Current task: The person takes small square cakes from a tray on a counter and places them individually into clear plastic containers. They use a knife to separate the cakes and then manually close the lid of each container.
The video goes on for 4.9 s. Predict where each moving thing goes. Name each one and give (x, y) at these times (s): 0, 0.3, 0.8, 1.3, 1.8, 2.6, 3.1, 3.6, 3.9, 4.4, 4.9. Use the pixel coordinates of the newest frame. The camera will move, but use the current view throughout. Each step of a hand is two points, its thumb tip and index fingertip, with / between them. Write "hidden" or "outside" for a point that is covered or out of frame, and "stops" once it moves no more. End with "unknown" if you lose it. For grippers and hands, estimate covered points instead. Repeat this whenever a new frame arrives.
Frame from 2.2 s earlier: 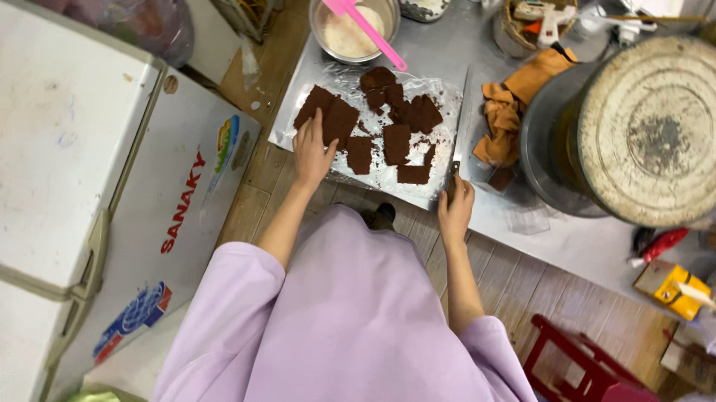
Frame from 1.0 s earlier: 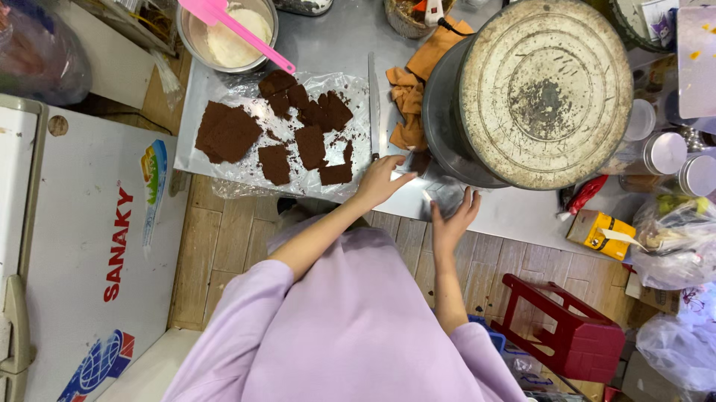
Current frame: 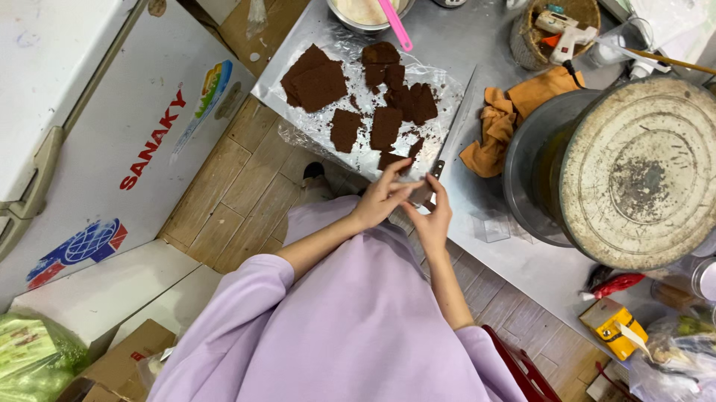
clear square plastic container: (420, 193) (458, 213) (461, 220) (386, 125) (376, 120) (378, 117) (422, 128) (434, 135) (466, 148) (459, 162) (476, 163)
chocolate cake piece: (385, 128) (385, 128) (385, 128) (385, 128) (385, 128) (385, 128) (385, 128) (385, 128) (407, 135) (446, 164) (449, 158)
left hand: (409, 189)/(407, 161) (397, 178)/(413, 163) (418, 168)/(412, 136) (368, 150)/(350, 114) (361, 168)/(360, 146) (365, 168)/(367, 144) (407, 142)/(395, 106) (392, 130)/(410, 127) (413, 135)/(410, 123) (452, 174)/(454, 149) (454, 162)/(459, 145)
right hand: (403, 201)/(428, 175) (442, 212)/(471, 197) (439, 222)/(472, 208) (386, 143)/(396, 108) (376, 138)/(379, 103) (371, 130)/(387, 96) (424, 140)/(444, 111) (436, 145)/(467, 116) (491, 154)/(471, 137) (481, 169)/(463, 147) (476, 188)/(490, 156)

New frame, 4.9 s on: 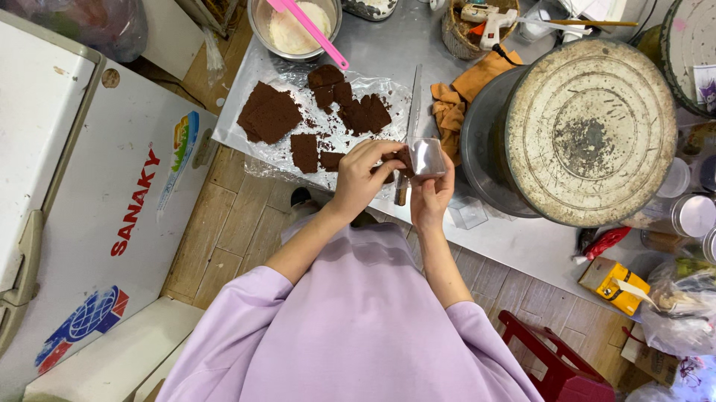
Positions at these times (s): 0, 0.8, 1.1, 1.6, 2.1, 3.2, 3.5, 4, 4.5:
clear square plastic container: (427, 159) (436, 162) (434, 176) (433, 193) (413, 197) (434, 177) stops
clear square plastic container: (468, 213) (468, 213) (468, 213) (468, 213) (468, 213) (416, 208) (401, 199) (366, 164) (305, 143)
chocolate cake piece: (401, 160) (396, 163) (360, 140) (355, 144) stops
left hand: (401, 163)/(400, 147) (393, 172)/(399, 147) (360, 140)/(352, 120) (419, 237)/(443, 182) (415, 225)/(427, 193) (402, 220)/(407, 217) (382, 224)/(395, 209) (313, 174)/(292, 136) (309, 175)/(273, 140)
right hand: (430, 183)/(438, 149) (427, 185)/(456, 148) (457, 188)/(437, 160) (418, 219)/(444, 169) (420, 219)/(428, 174) (423, 208)/(416, 187) (389, 221)/(413, 179) (353, 185)/(369, 145) (300, 158)/(303, 125)

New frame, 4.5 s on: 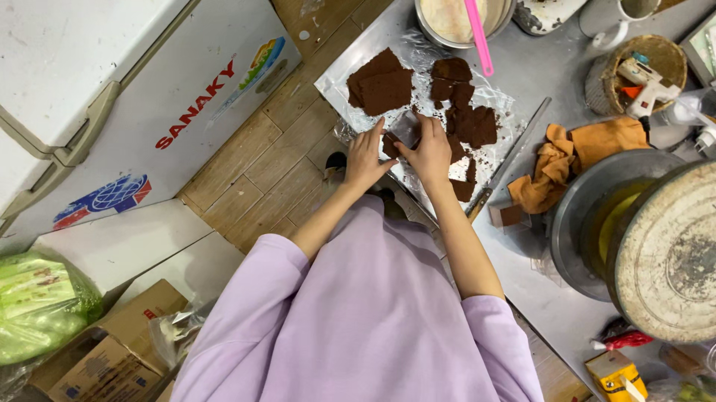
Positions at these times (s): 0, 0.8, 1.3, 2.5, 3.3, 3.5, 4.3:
clear square plastic container: (407, 132) (446, 126) (500, 205) (507, 251) (514, 246) (504, 249) (484, 259)
chocolate cake piece: (401, 136) (442, 126) (489, 200) (503, 249) (512, 247) (491, 255) (467, 245)
left hand: (394, 163)/(379, 117) (409, 157)/(399, 119) (468, 247)/(494, 210) (498, 287)/(512, 249) (499, 267)/(490, 244) (500, 289)/(508, 264) (495, 299)/(508, 300)
right hand: (397, 146)/(419, 115) (446, 129)/(455, 123) (500, 215)/(490, 191) (478, 269)/(530, 229) (506, 288)/(538, 229) (516, 289)/(517, 229) (519, 269)/(472, 235)

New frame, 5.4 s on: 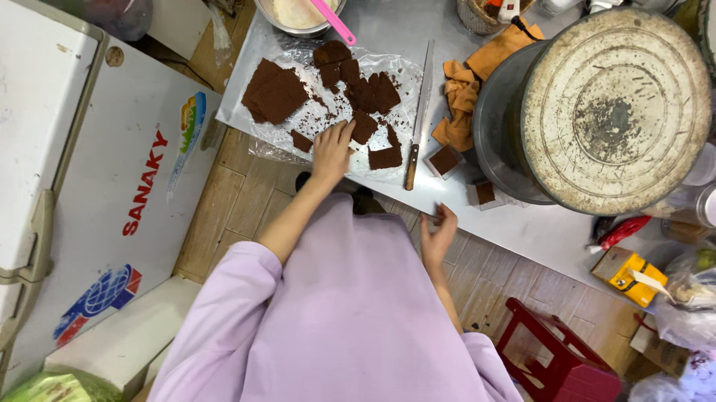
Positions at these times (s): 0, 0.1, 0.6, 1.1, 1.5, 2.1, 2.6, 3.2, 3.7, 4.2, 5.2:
clear square plastic container: hidden hidden hidden hidden hidden hidden (532, 210) (473, 239) (447, 221) (324, 129) (310, 121)
clear plastic bag: hidden hidden hidden hidden hidden hidden (513, 204) (490, 200) outside stops
rectangular chocolate cake slice: (282, 95) (282, 95) (267, 97) (285, 93) (331, 136) (325, 136) stops
small chocolate cake scrap: (341, 143) (334, 138) (293, 112) stops
left hand: (350, 152)/(352, 123) (331, 141)/(346, 121) (287, 118)/(246, 86) (294, 99)/(281, 90) (327, 130)/(316, 131) (328, 143)/(312, 113) (359, 153)/(355, 128) (453, 214)/(455, 209) (413, 75)/(409, 64) (317, 171)/(307, 159) (321, 179)/(316, 158)
right hand: (421, 215)/(443, 205) (414, 204)/(441, 190) (428, 169)/(456, 152) (429, 202)/(448, 187) (430, 202)/(442, 187) (460, 215)/(465, 209) (515, 200)/(549, 195) (463, 246)/(501, 240) (431, 232)/(477, 203) (336, 149)/(318, 100) (317, 137)/(309, 102)

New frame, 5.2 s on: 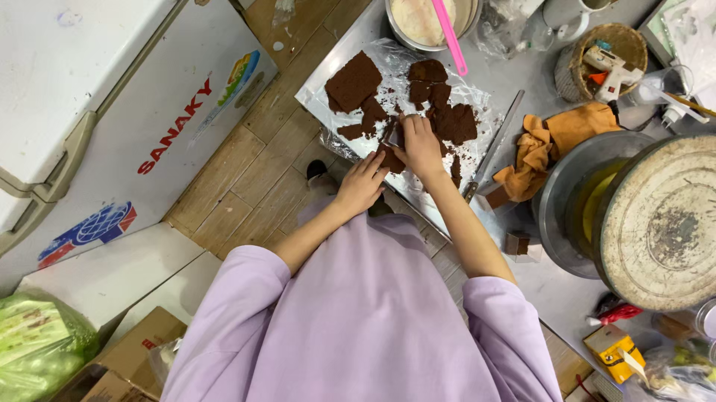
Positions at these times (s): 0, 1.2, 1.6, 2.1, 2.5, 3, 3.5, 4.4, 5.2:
clear square plastic container: (396, 134) (488, 227) (488, 227) (508, 232) (501, 240) (489, 245) (480, 240) (484, 240) (475, 235)
chocolate cake piece: (433, 151) (433, 151) (433, 151) (433, 151) (433, 151) (433, 151) (433, 151) (444, 161) (445, 164)
rectangular chocolate cake slice: (393, 146) (466, 208) (464, 207) (490, 221) (473, 225) (460, 237) (471, 238) (481, 240) (471, 234)
L-shaped chocolate cake offcut: (462, 191) (462, 191) (462, 191) (462, 191) (462, 191) (462, 191) (462, 191) (462, 191) (394, 170)
left hand: (382, 190)/(386, 169) (481, 271)/(498, 233) (485, 255)/(480, 241) (496, 257)/(504, 245) (495, 267)/(511, 250) (489, 267)/(514, 240) (457, 252)/(473, 218) (445, 176)/(440, 139) (378, 182)/(381, 164)
right hand: (395, 151)/(404, 117) (501, 237)/(489, 199) (503, 234)/(480, 201) (505, 263)/(511, 205) (522, 256)/(490, 207) (512, 249)/(481, 215) (499, 242)/(485, 219) (491, 245)/(495, 229) (482, 236)/(484, 220)

